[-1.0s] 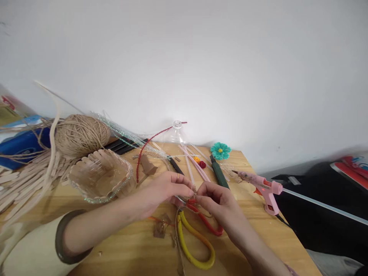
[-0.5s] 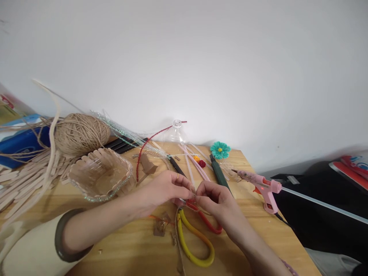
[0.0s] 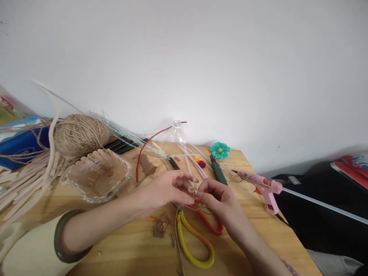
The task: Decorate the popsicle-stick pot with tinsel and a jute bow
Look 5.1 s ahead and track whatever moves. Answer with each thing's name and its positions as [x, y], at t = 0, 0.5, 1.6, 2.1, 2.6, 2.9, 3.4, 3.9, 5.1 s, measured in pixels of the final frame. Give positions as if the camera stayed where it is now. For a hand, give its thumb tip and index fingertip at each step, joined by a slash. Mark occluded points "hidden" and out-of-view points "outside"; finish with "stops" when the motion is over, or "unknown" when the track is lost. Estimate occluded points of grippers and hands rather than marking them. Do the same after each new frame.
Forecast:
jute twine bow: [194, 188] [193, 187] [191, 179] [192, 183] [193, 182] [193, 182] [193, 182] [193, 183] [195, 187]
left hand: [196, 204]/[198, 183] [195, 187]/[191, 184] [192, 181]/[191, 179] [192, 184]/[190, 182] [192, 185]/[192, 184] [193, 181]/[193, 182] [192, 184]/[191, 182] [193, 180]/[191, 182] [194, 190]/[191, 187]
right hand: [196, 192]/[201, 200] [192, 191]/[193, 199] [206, 183]/[199, 181] [200, 188]/[201, 186] [206, 186]/[193, 188] [204, 184]/[196, 189] [203, 184]/[200, 186] [202, 185]/[194, 189] [200, 186]/[201, 194]

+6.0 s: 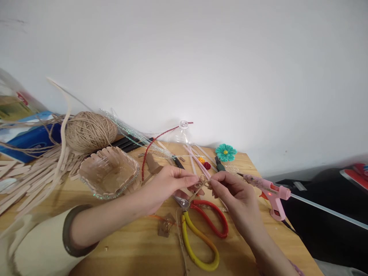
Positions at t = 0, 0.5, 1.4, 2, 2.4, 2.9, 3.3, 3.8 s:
jute twine bow: [202, 183] [202, 183] [203, 180] [201, 182] [199, 182] [194, 179] [196, 178] [196, 183]
left hand: [202, 179]/[203, 184] [202, 181]/[204, 184] [200, 180]/[205, 179] [196, 181]/[204, 178] [195, 183]/[196, 183] [198, 177]/[197, 175] [199, 173]/[196, 175] [201, 186]/[198, 183]
right hand: [211, 179]/[211, 189] [203, 184]/[201, 188] [201, 181]/[201, 183] [203, 185]/[202, 191] [197, 185]/[202, 190] [196, 202]/[189, 198] [205, 195]/[198, 196] [253, 226]/[244, 220]

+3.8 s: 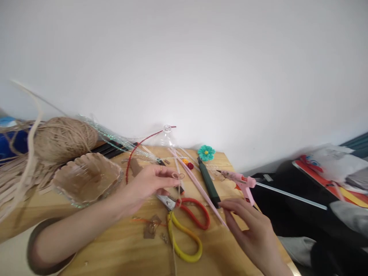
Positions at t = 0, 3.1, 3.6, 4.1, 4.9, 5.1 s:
jute twine bow: [179, 179] [184, 187] [184, 186] [181, 186] [182, 182] [182, 181]
left hand: [183, 181]/[181, 179] [183, 190]/[183, 189] [185, 190]/[183, 188] [183, 186]/[181, 184] stops

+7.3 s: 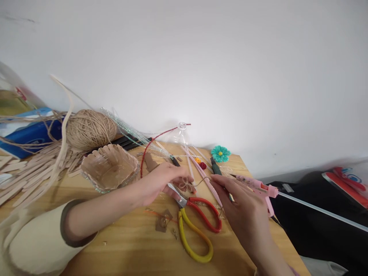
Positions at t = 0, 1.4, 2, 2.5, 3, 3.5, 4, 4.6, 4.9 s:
jute twine bow: [191, 186] [193, 188] [193, 187] [193, 187] [194, 189] [193, 188] [195, 188] [199, 186] [199, 187]
left hand: [192, 174]/[197, 182] [194, 191]/[199, 190] [193, 191]/[197, 187] [192, 187]/[196, 184] [194, 192]/[194, 187] [192, 190]/[194, 188] [192, 190]/[194, 157] [197, 188]/[193, 184] [198, 187]/[195, 187]
right hand: [217, 182]/[210, 180] [201, 207]/[189, 198] [203, 203]/[191, 194] [202, 204]/[194, 196] [200, 205]/[193, 197] [201, 203]/[193, 197] [197, 193]/[198, 190] [197, 188]/[203, 193] [196, 187]/[202, 193]

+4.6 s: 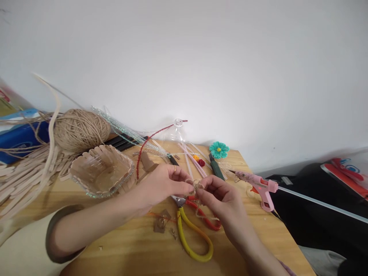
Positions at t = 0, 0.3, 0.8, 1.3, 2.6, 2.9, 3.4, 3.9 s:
jute twine bow: [196, 186] [196, 186] [187, 167] [190, 173] [190, 174] [191, 175] [192, 176] [191, 184]
left hand: [194, 188]/[191, 184] [195, 186]/[192, 186] [186, 166]/[184, 169] [189, 173]/[187, 174] [190, 173]/[189, 173] [190, 173]/[190, 175] [190, 177]/[190, 178] [186, 188]/[186, 187]
right hand: [194, 188]/[201, 193] [193, 187]/[199, 192] [218, 206]/[208, 192] [218, 198]/[208, 191] [197, 182]/[194, 180] [199, 179]/[193, 179] [202, 179]/[196, 175] [196, 177]/[180, 172]

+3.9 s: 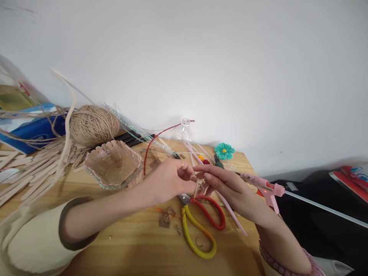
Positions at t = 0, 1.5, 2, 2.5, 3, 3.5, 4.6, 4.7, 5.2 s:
left hand: [194, 186]/[194, 185] [195, 183]/[193, 180] [195, 187]/[194, 183] [196, 188]/[198, 188] [201, 177]/[202, 183] [200, 184]/[198, 183] [199, 185]/[203, 185] [199, 185]/[203, 186] [200, 183]/[204, 181]
right hand: [205, 176]/[189, 170] [207, 194]/[200, 198] [208, 190]/[203, 189] [209, 193]/[202, 195] [209, 190]/[201, 192] [208, 191]/[204, 197] [216, 190]/[204, 189] [216, 188]/[205, 187] [221, 185]/[216, 194]

